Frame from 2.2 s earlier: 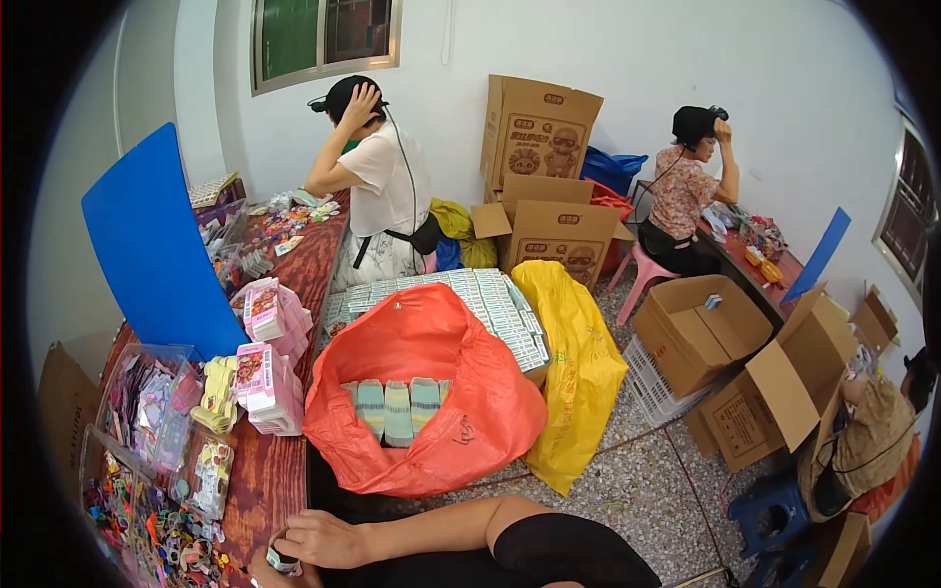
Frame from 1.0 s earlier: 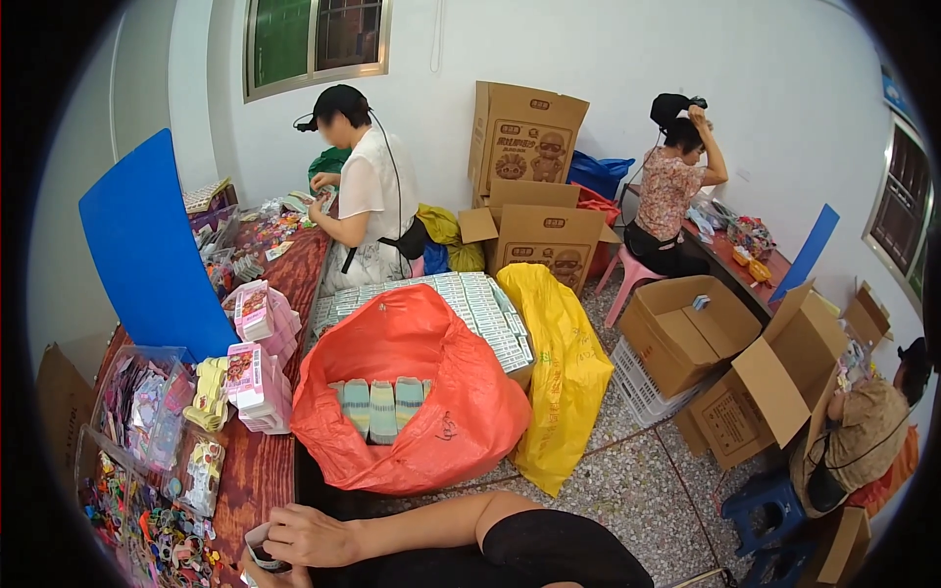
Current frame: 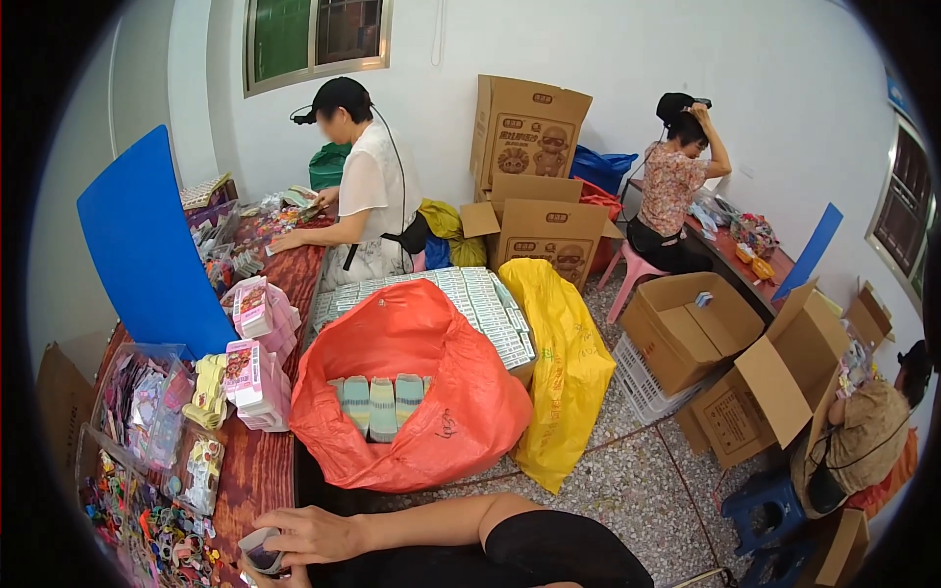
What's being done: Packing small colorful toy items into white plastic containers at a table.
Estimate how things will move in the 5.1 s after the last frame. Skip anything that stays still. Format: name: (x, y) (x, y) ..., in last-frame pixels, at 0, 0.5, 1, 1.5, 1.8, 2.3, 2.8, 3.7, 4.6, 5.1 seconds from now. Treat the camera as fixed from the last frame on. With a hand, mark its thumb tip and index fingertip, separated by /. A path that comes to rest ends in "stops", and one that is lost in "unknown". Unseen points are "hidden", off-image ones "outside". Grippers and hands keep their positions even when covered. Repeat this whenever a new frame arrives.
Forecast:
mint green printed carton: (263, 553) (263, 569) outside outside outside outside outside outside outside outside
left hand: (292, 547)/(254, 534) (298, 562)/(249, 561) outside outside outside outside outside outside outside outside
right hand: (294, 562)/(274, 544) (277, 572)/(261, 565) (199, 546)/(190, 543) outside outside/(217, 587) outside outside outside (207, 445)/(206, 444) (197, 442)/(199, 441)

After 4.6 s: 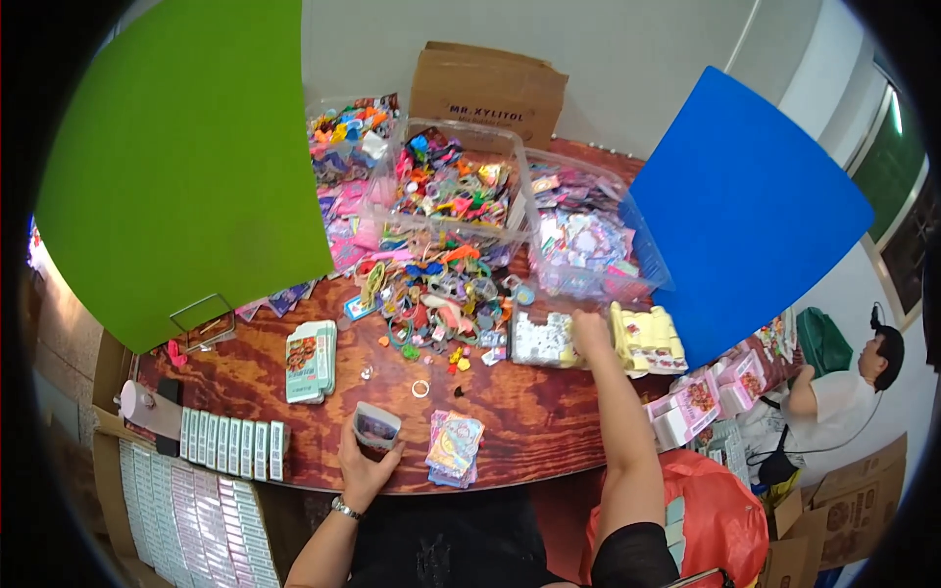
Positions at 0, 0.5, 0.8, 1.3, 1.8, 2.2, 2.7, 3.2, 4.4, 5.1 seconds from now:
mint green printed carton: (376, 429) (375, 429) (376, 426) (376, 425) (377, 427) (406, 404) (393, 416) (387, 422) (379, 436) (383, 430)
small clear trinket packet: hidden hidden hidden (536, 326) (553, 314) (462, 357) hidden hidden hidden hidden
left hand: (400, 445)/(363, 414) (401, 445)/(363, 413) (401, 445)/(365, 414) (403, 444)/(365, 412) (401, 446)/(364, 412) (422, 426)/(382, 388) (420, 430)/(373, 393) (417, 441)/(365, 409) (415, 449)/(354, 412) (418, 447)/(348, 410)
right hand: (578, 327)/(577, 323) (582, 319)/(581, 319) (538, 333)/(543, 327) (528, 334)/(533, 323) (544, 315)/(548, 314) (472, 354)/(473, 351) (408, 420)/(393, 401) (418, 431)/(411, 415) (396, 443)/(384, 430) (405, 441)/(385, 421)

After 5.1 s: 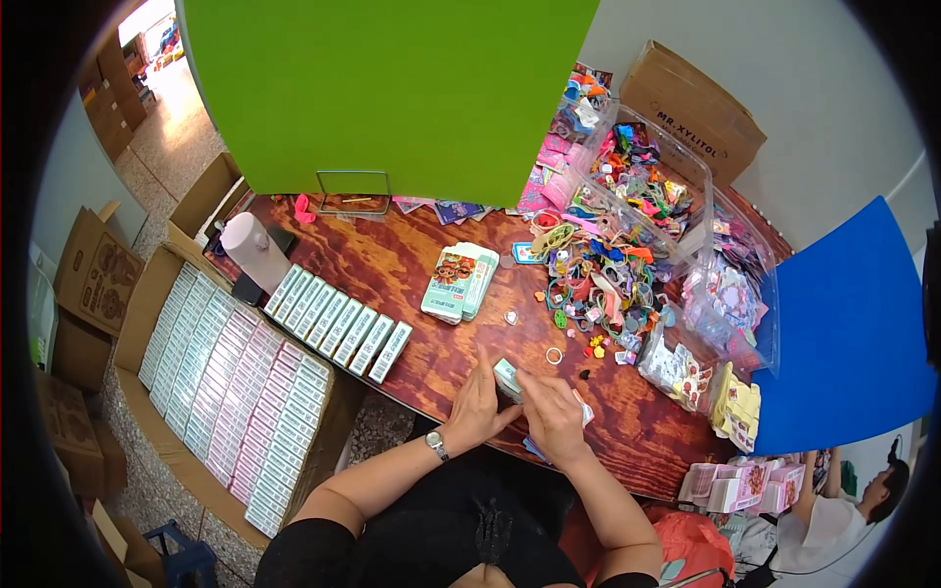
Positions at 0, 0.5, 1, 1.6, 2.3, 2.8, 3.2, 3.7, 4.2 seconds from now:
mint green printed carton: (507, 379) (504, 379) (458, 357) (403, 340) (403, 359) stops
mint green printed carton: (451, 281) (451, 281) (451, 281) (447, 290) (494, 347) (519, 379) (520, 381) (512, 385) (509, 388)
left hand: (518, 407)/(480, 344) (516, 405)/(481, 347) (471, 386)/(480, 343) (427, 365)/(429, 324) (524, 381)/(478, 319) (517, 397)/(505, 350) (515, 403)/(514, 368) (512, 405)/(502, 348) (503, 406)/(495, 349)
right hand: (523, 398)/(520, 373) (523, 402)/(516, 378) (549, 369)/(553, 339) (460, 332)/(456, 315) (503, 424)/(491, 406) (524, 400)/(529, 378) (541, 379)/(534, 366) (524, 392)/(523, 377) (527, 399)/(529, 382)

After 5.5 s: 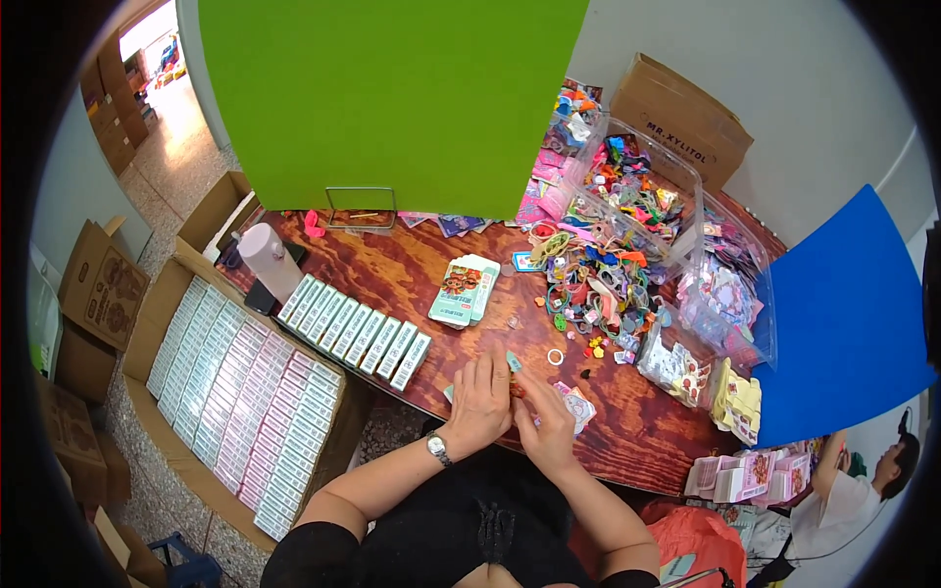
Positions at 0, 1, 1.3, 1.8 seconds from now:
shiny sticker packet: (575, 407) (571, 409) (583, 393) (505, 378)
left hand: (508, 399)/(493, 345) (516, 407)/(502, 352) (517, 403)/(501, 366) (513, 399)/(491, 365)
right hand: (519, 400)/(523, 371) (566, 418)/(575, 386) (596, 390)/(595, 378) (571, 365)/(574, 348)

